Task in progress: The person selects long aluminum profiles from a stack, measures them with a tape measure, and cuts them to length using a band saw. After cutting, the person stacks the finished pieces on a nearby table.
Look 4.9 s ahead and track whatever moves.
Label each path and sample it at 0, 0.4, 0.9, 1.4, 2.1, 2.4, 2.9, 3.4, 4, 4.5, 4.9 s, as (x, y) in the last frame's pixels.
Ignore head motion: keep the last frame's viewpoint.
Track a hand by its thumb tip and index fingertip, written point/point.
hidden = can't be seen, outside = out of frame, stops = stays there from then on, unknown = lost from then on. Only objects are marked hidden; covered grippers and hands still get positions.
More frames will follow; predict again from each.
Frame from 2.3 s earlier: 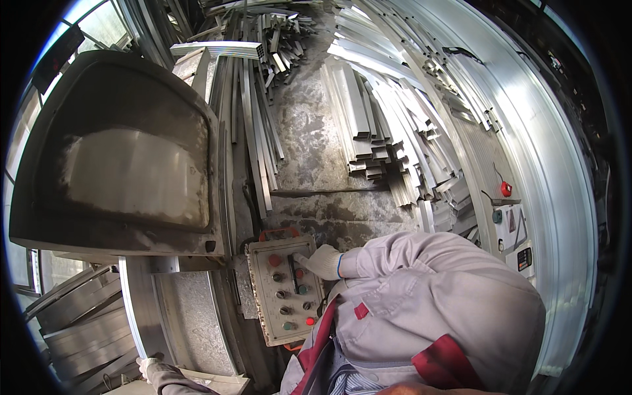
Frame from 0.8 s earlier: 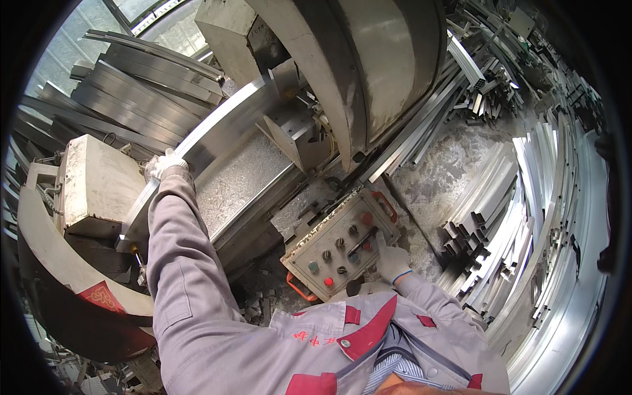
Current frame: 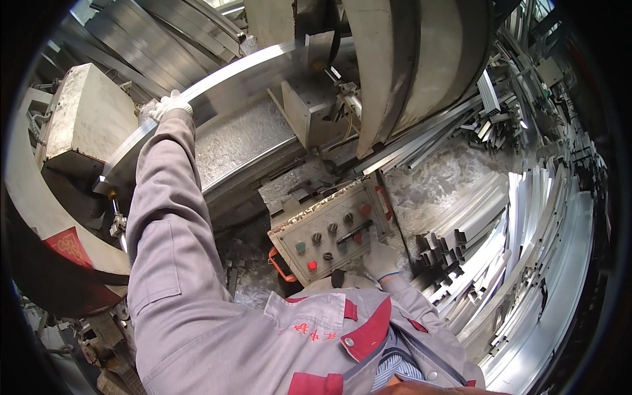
bundle of aluminum profiles: hidden hidden hidden hidden hidden hidden hidden (395, 41) (398, 40) (385, 46) (379, 50)
bundle of aluminum profiles: (212, 94) (213, 92) (202, 101) (206, 97) (203, 101) (195, 103) (179, 112) (205, 98) (223, 85) stops
left hand: (183, 100)/(177, 97) (182, 99)/(177, 98) (195, 107)/(179, 93) (184, 104)/(177, 97) (180, 105)/(174, 99) (177, 110)/(166, 98) (183, 137)/(156, 110) (206, 115)/(183, 102) (388, 56)/(370, 73) (361, 42)/(359, 45) (356, 47)/(354, 50)
right hand: (369, 254)/(376, 226) (369, 254)/(376, 226) (371, 251)/(379, 222) (376, 249)/(380, 231) (387, 319)/(394, 315) (400, 306)/(405, 300) (427, 258)/(429, 252) (446, 170)/(444, 157) (424, 43)/(408, 22) (418, 46)/(400, 37) (416, 48)/(391, 39)

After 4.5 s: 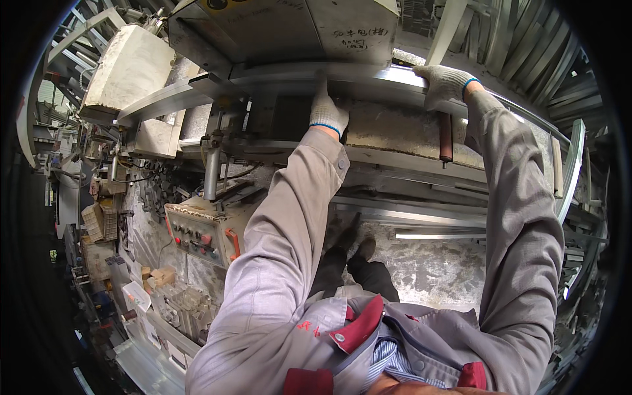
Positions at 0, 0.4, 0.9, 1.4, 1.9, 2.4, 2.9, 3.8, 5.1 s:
bundle of aluminum profiles: (380, 85) (367, 87) (371, 101) (387, 174) (474, 311) (392, 344) (421, 349) (508, 353) (537, 344)
left hand: (316, 73)/(333, 73) (305, 79)/(327, 78) (300, 90)/(327, 85) (348, 149)/(391, 155) (482, 266)/(484, 287) (426, 326)/(411, 335) (453, 337)/(434, 343) (527, 348)/(516, 352) (553, 344)/(547, 342)
right hand: (432, 106)/(419, 80) (416, 108)/(400, 78) (410, 130)/(397, 95) (388, 266)/(400, 177) (451, 341)/(482, 304) (407, 358)/(406, 343) (439, 361)/(436, 348) (515, 364)/(515, 357) (546, 360)/(538, 357)

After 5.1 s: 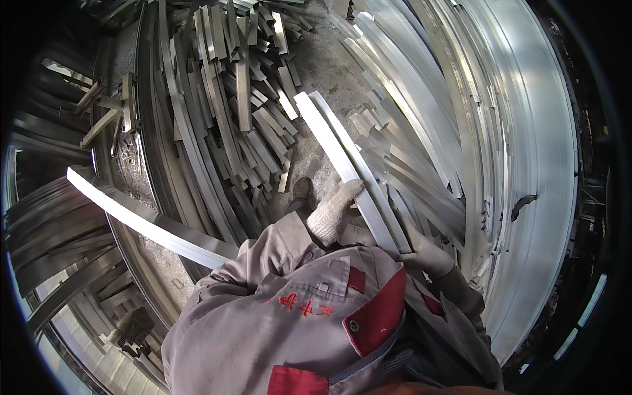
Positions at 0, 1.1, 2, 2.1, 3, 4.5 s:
bundle of aluminum profiles: (363, 188) (380, 110) (409, 50) (408, 40) (446, 21) (454, 48)
left hand: (356, 185)/(355, 172) (392, 97)/(394, 123) (419, 27)/(417, 61) (418, 18)/(416, 52) (458, 6)/(463, 23) (447, 30)/(448, 30)
right hand: (389, 261)/(389, 206) (412, 142)/(394, 116) (424, 49)/(412, 50) (421, 35)/(412, 41) (457, 23)/(457, 25) (387, 91)/(389, 99)

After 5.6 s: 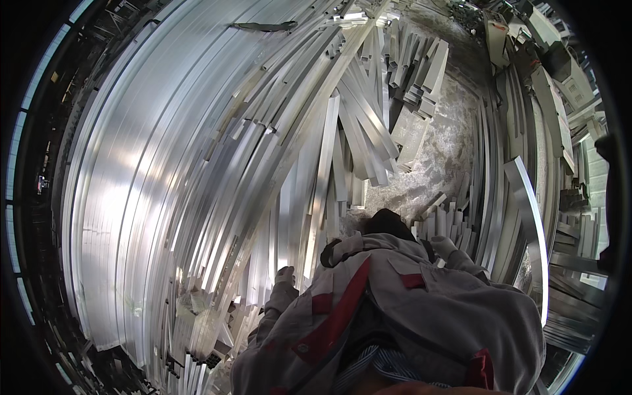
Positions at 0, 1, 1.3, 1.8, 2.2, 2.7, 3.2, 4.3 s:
left hand: (291, 266)/(290, 267) (376, 152)/(371, 150) (393, 146)/(387, 147) (435, 96)/(433, 97) (447, 88)/(443, 89) (451, 87)/(445, 88) (442, 57)/(439, 60) (428, 20)/(426, 22)
right hand: (428, 244)/(430, 240) (477, 223)/(478, 224) (463, 245)/(463, 249) (496, 184)/(495, 192) (512, 149)/(512, 154) (515, 129)/(514, 133) (505, 93)/(505, 97) (490, 19)/(491, 21)

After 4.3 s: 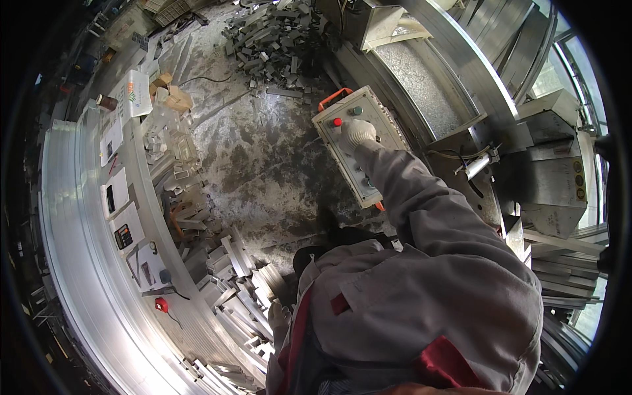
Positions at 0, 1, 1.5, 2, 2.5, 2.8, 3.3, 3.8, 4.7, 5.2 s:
bundle of aluminum profiles: (464, 64) (464, 64) (464, 64) (464, 64) (464, 64) (464, 64) (464, 64) (464, 64) (451, 55) (428, 34)
small metal spacer block: hidden outside outside outside (406, 94) (389, 111) (385, 124) (399, 125) hidden hidden
small metal spacer block: hidden (515, 137) (515, 137) (515, 137) hidden hidden hidden hidden hidden (387, 115)
left hand: (276, 303)/(276, 300) (196, 170)/(196, 172) (204, 123)/(204, 124) (219, 94)/(219, 97) (243, 44)/(241, 47) (255, 48)/(255, 50) (256, 57)/(255, 59) (258, 63)/(258, 65) (420, 22)/(448, 17) (426, 21)/(444, 17)
right hand: (345, 136)/(348, 134) (369, 140)/(377, 137) outside outside (404, 113)/(410, 114) (391, 129)/(393, 128) (385, 141)/(384, 143) (381, 139)/(382, 137) (515, 129)/(522, 142) (388, 110)/(395, 120)

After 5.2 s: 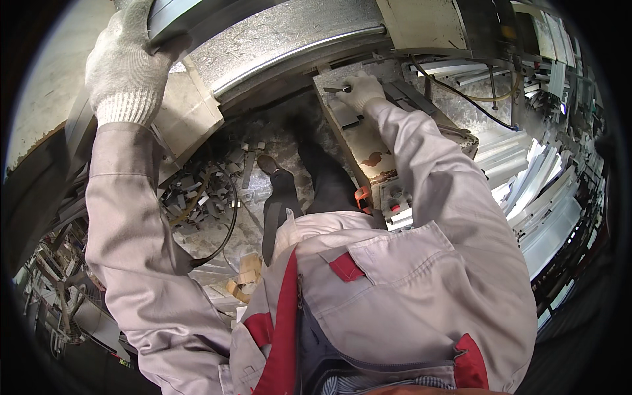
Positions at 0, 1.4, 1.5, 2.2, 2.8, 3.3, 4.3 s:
bundle of aluminum profiles: (193, 15) outside outside outside outside outside outside
left hand: (175, 35)/outside (183, 11)/outside (183, 9)/outside (184, 16)/outside (190, 19)/outside (209, 8)/outside (197, 4)/outside
right hand: (338, 95)/(347, 82) (415, 190)/(435, 178) (416, 188)/(438, 175) (437, 165)/(439, 169) (448, 163)/(441, 167) (471, 166)/(468, 163) (303, 1)/outside

